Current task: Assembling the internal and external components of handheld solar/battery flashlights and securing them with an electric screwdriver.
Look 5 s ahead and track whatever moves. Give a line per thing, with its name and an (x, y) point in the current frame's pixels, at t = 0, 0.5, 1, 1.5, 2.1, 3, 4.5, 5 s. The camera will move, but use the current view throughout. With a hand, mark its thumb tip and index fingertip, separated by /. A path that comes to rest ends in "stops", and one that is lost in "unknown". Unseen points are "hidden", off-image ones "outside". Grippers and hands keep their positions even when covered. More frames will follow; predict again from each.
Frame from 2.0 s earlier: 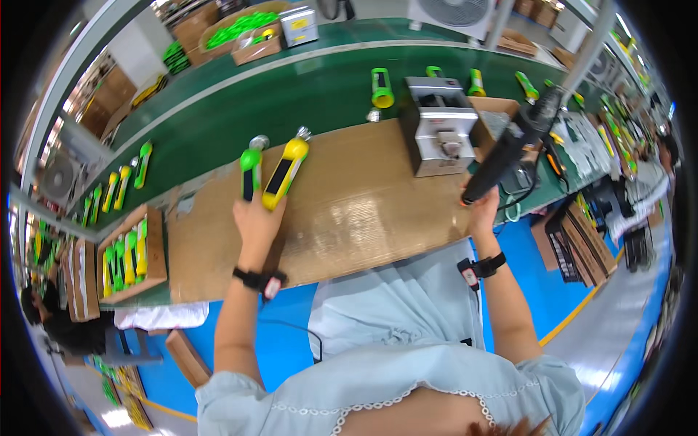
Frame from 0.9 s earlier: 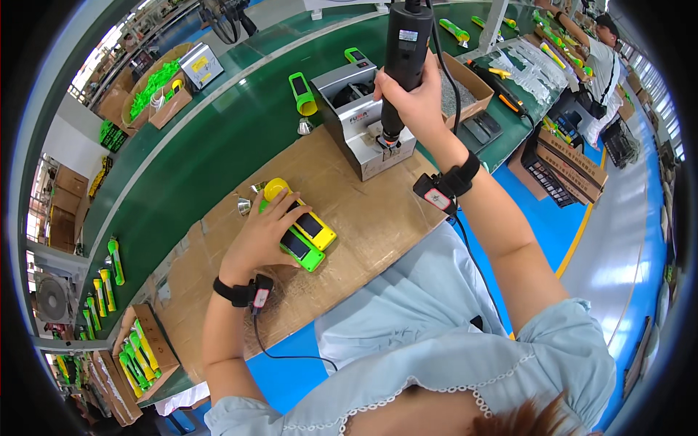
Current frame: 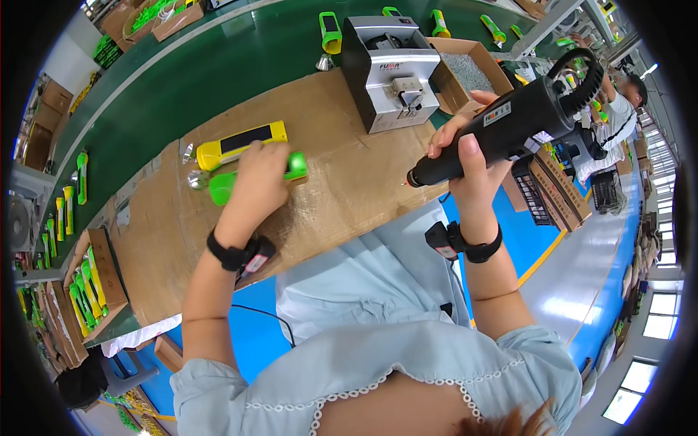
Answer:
green solar flashlight: (257, 179) (320, 183) (317, 183) (314, 183) (317, 182) (329, 177) (329, 178) (315, 173)
black electric screwdriver: (496, 131) (459, 121) (439, 118) (433, 120) (433, 111) (499, 143) (486, 138) (474, 139)
left hand: (280, 176)/(285, 150) (351, 184)/(349, 155) unknown
right hand: (459, 135)/(470, 87) (415, 114)/(439, 83) (394, 113)/(418, 84) (392, 117)/(409, 94) (394, 107)/(411, 82) (481, 148)/(489, 88) (468, 141)/(482, 83) (449, 142)/(467, 96)

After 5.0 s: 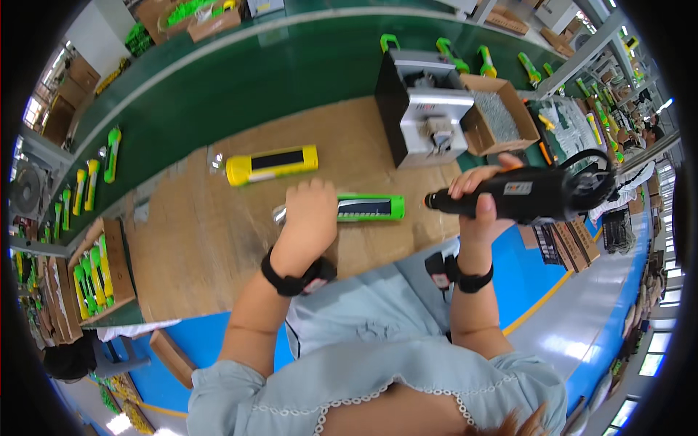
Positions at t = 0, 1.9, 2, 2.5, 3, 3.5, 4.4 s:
green solar flashlight: (351, 207) (365, 47) stops
yellow solar flashlight: (273, 165) (339, 227) stops
black electric screwdriver: (504, 195) (484, 194) (481, 195) (474, 197) (452, 165) (430, 154) (529, 122)
left hand: (323, 212)/(325, 196) (379, 229)/(367, 204) (379, 226)/(367, 202) (379, 225)/(367, 202) (382, 225)/(371, 206) (389, 228)/(377, 208) (387, 234)/(384, 207)
right hand: (483, 198)/(503, 152) (467, 208)/(475, 142) (464, 208)/(470, 144) (453, 216)/(461, 153) (419, 179)/(426, 141) (400, 171)/(403, 142) (522, 100)/(539, 83)

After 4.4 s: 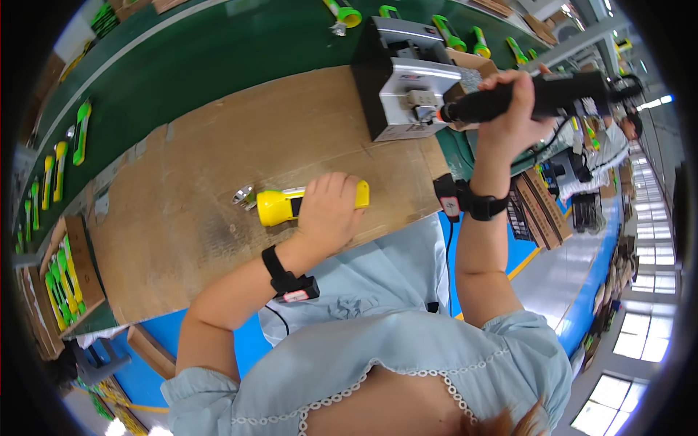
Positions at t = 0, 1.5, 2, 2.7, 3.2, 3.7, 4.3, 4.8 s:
yellow solar flashlight: (313, 202) (307, 185) (303, 191) (308, 184) (353, 173) stops
black electric screwdriver: (523, 99) (456, 154) (414, 155) (533, 87) (495, 80) (444, 108) (441, 111) (414, 99)
left hand: (361, 209)/(358, 181) (356, 194)/(349, 165) (352, 199)/(347, 170) (348, 196)/(355, 166) (337, 190)/(332, 164) (346, 185)/(337, 159) (343, 184)/(342, 157) (349, 191)/(336, 164)
right hand: (519, 76)/(536, 62) (416, 150)/(446, 106) (364, 166)/(396, 134) (522, 64)/(543, 70) (478, 61)/(495, 57) (414, 103)/(402, 105) (401, 107)/(394, 113) (362, 102)/(371, 99)

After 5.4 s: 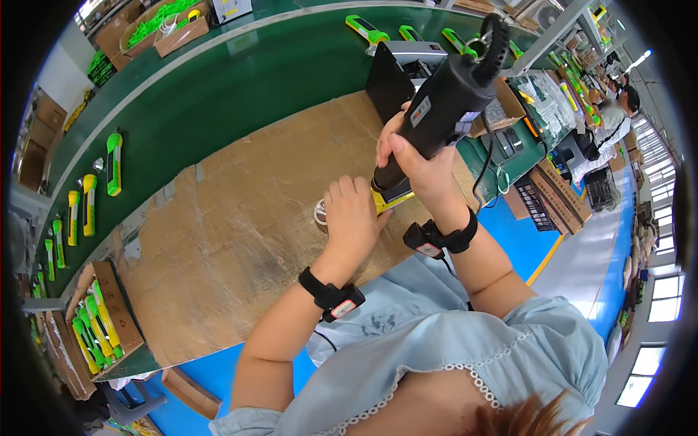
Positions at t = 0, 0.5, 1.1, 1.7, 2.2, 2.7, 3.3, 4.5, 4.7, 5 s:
yellow solar flashlight: (383, 197) (389, 191) (384, 189) (383, 191) (384, 189) (388, 191) (386, 194) (296, 131) stops
black electric screwdriver: (432, 118) (520, 97) (481, 76) (452, 141) (448, 136) (418, 140) (482, 143) (511, 146) stops
left hand: (383, 212)/(367, 189) (378, 207)/(366, 184) (377, 206)/(362, 181) (379, 208)/(366, 184) (382, 208)/(368, 184) (385, 206)/(368, 186) (370, 208)/(368, 181) (309, 159)/(282, 146) (306, 156)/(278, 144) (312, 157)/(283, 146)
right hand: (382, 139)/(401, 112) (495, 84)/(525, 78) (465, 79)/(482, 62) (409, 155)/(446, 116) (404, 148)/(438, 117) (377, 158)/(415, 130) (446, 156)/(485, 116) (441, 190)/(442, 184) (443, 192)/(441, 187) (443, 193)/(441, 192)

